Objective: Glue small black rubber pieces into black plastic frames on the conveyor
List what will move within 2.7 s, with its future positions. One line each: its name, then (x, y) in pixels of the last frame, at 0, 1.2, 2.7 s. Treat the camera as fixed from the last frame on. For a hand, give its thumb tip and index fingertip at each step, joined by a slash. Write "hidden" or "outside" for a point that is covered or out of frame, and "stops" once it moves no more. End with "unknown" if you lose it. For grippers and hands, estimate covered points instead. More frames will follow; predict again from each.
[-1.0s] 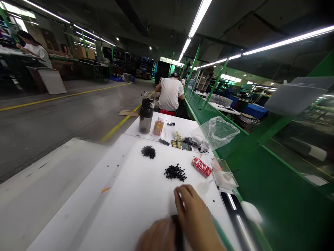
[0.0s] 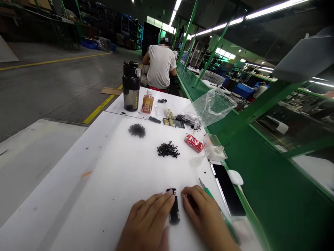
left hand: (159, 221)/(173, 199) (156, 223)/(173, 197) (156, 242)/(174, 223)
right hand: (184, 197)/(181, 197) (182, 250)/(171, 225) (205, 191)/(211, 214)

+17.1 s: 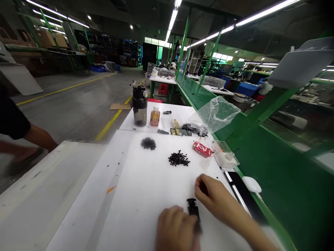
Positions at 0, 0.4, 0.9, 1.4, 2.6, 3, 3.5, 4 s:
small white glue bottle: hidden hidden hidden hidden hidden (219, 169) (241, 218) (236, 219)
left hand: (189, 229)/(196, 220) (190, 227)/(196, 213) (184, 225)/(196, 201) (181, 229)/(196, 204) (182, 247)/(197, 228) (180, 248)/(198, 231) (185, 242)/(200, 231) (184, 242)/(200, 232)
right hand: (195, 187)/(196, 192) (213, 206)/(212, 206) (214, 208)/(214, 212) (219, 248)/(197, 231) (217, 194)/(218, 184) (219, 165)/(213, 166) (226, 200)/(238, 226) (223, 203)/(227, 223)

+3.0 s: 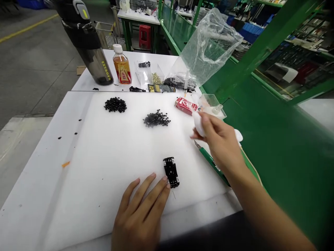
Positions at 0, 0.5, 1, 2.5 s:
small white glue bottle: (200, 124) (216, 168) (211, 170) hidden
left hand: (151, 203)/(170, 187) (156, 198)/(172, 187) stops
right hand: (200, 119)/(194, 122) (203, 155)/(212, 175) (199, 158)/(201, 174) (261, 98)/(266, 88)

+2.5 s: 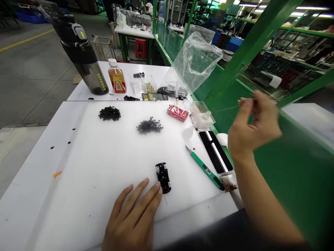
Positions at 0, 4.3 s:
right hand: (238, 108)/(241, 98) (178, 70)/(181, 68)

